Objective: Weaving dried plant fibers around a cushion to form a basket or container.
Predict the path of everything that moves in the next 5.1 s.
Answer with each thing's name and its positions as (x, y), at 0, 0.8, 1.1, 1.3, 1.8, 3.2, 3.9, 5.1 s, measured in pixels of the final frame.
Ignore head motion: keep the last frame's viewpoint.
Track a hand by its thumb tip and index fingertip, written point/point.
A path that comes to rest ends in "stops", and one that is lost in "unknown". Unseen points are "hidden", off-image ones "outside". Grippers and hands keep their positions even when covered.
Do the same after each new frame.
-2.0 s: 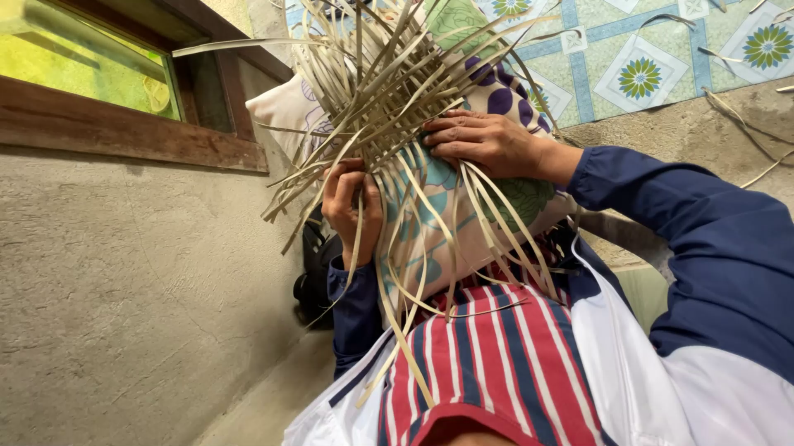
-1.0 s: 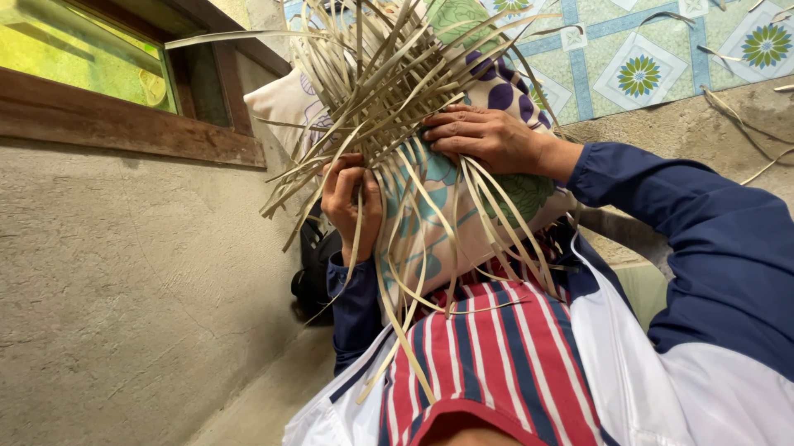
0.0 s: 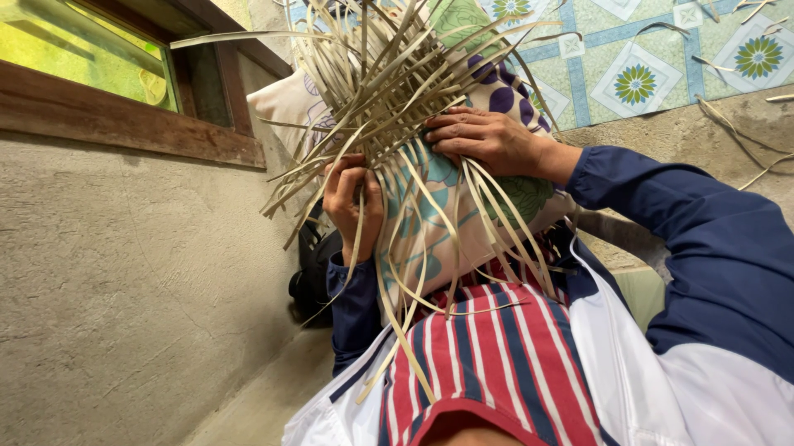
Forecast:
woven dried-fiber piece: (387, 103) (388, 102) (388, 100) (389, 101) (381, 107) (370, 92) (369, 75) (390, 102)
left hand: (369, 170)/(371, 175) (369, 171)/(371, 175) (369, 169)/(371, 173) (370, 169)/(372, 173) (338, 161)/(347, 171) (338, 176)/(345, 165) (306, 136)/(278, 19) (341, 176)/(350, 93)
right hand: (444, 152)/(432, 148) (445, 150)/(432, 146) (446, 150)/(433, 145) (447, 151)/(434, 147) (447, 168)/(439, 160) (260, 269)/(273, 262) (467, 132)/(452, 46) (452, 147)/(434, 74)

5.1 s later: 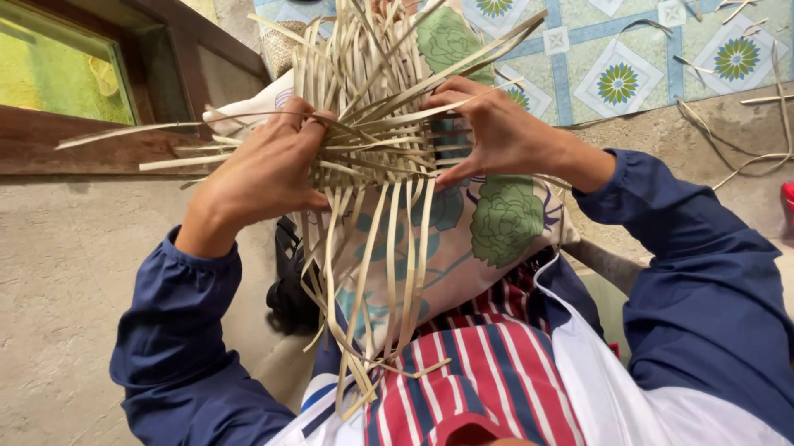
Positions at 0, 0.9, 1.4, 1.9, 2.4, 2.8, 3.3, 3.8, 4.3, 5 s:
woven dried-fiber piece: (372, 136) (374, 140) (378, 138) (373, 142) (365, 145) (362, 147) (363, 146) (365, 147) (354, 140) (359, 132)
left hand: (323, 213)/(328, 125) (326, 195)/(333, 100) (325, 191)/(334, 108) (327, 194)/(331, 112) (319, 202)/(312, 123) (320, 202)/(313, 122) (317, 197)/(314, 122) (310, 180)/(307, 106) (193, 171)/(168, 121) outside
right hand: (440, 185)/(418, 108) (425, 194)/(409, 103) (422, 191)/(407, 103) (422, 191)/(404, 101) (422, 191)/(404, 102) (422, 192)/(402, 111) (420, 195)/(405, 115) (419, 218)/(412, 133) (430, 181)/(416, 122) (453, 149)/(433, 109)

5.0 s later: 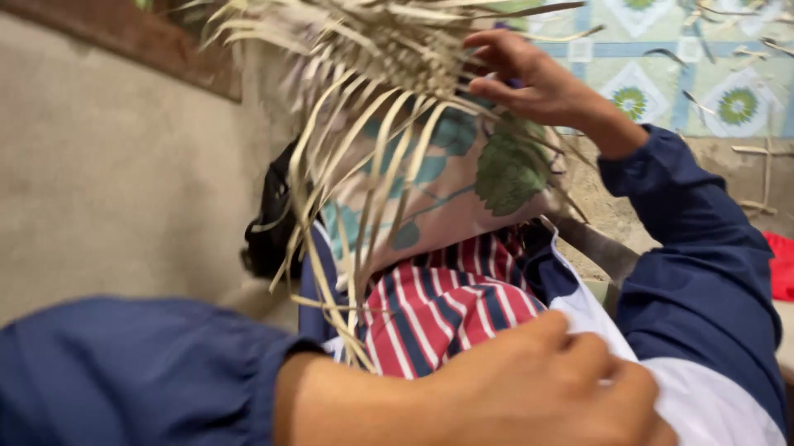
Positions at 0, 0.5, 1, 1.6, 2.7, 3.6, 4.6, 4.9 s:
woven dried-fiber piece: (391, 52) (384, 66) (385, 57) (377, 58) (363, 57) (428, 98) stops
left hand: (618, 412)/(631, 405) (501, 372)/(530, 356) (437, 248)/(340, 157) (268, 125)/(278, 110) (460, 166)/(460, 138) (415, 218)/(445, 184) (411, 176)/(415, 173) (430, 175)/(439, 167)
right hand: (476, 91)/(466, 48) (471, 97)/(460, 55) (487, 146)/(488, 83) (545, 199)/(546, 194) unknown

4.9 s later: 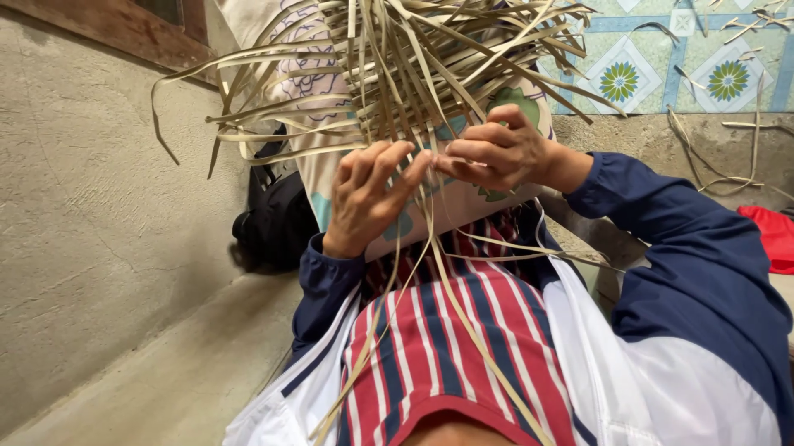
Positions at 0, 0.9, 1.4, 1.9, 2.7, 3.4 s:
woven dried-fiber piece: (409, 77) (396, 62) (409, 62) (417, 61) (383, 56) (341, 77)
left hand: (414, 166)/(424, 157) (304, 23)/outside (265, 132)/(250, 47) (390, 167)/(443, 189) (251, 126)/(268, 83) (395, 108)/(334, 19)
right hand: (439, 154)/(447, 158) outside unknown

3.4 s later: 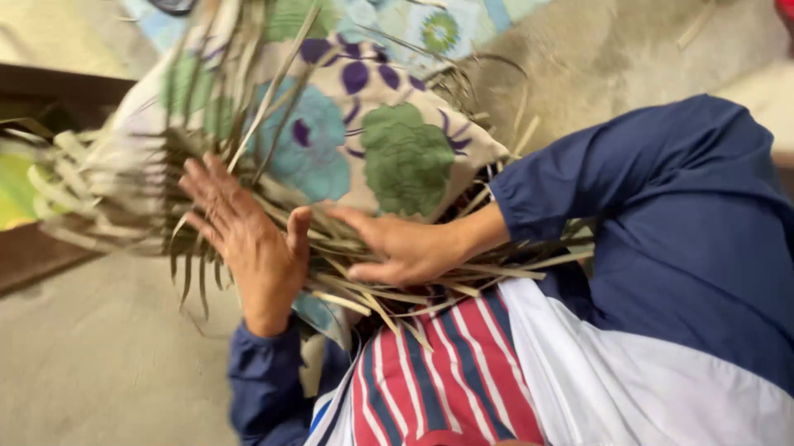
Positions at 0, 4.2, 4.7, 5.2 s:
woven dried-fiber piece: (242, 204) (280, 99) (185, 94) (260, 172)
single dried fiber strip: hidden outside outside (331, 159)
left hand: (303, 199)/(210, 161) (365, 137)/(318, 81) (320, 132)/(251, 39) (284, 286)/(231, 423)
right hand: (360, 277)/(326, 216) outside unknown

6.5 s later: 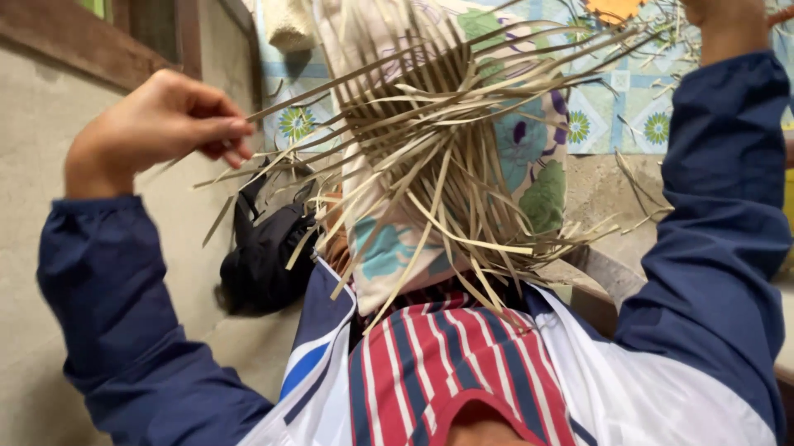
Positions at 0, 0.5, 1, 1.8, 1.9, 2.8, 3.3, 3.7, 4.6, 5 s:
woven dried-fiber piece: (409, 114) (409, 114) (411, 128) (426, 124) (394, 124) (370, 142) (377, 139) (385, 140) (403, 129) (418, 122)
single dried fiber strip: (403, 55) (416, 84) (402, 103) (408, 79) (382, 86) hidden hidden hidden hidden hidden
left hand: (247, 133)/(249, 142) (249, 155)/(256, 162) (239, 159)/(250, 170) (308, 105)/(305, 92) (326, 95)/(303, 88) (382, 85)/(375, 77) (390, 90)/(380, 85) (382, 88)/(381, 78) (394, 85)/(398, 31) (407, 94)/(397, 22)

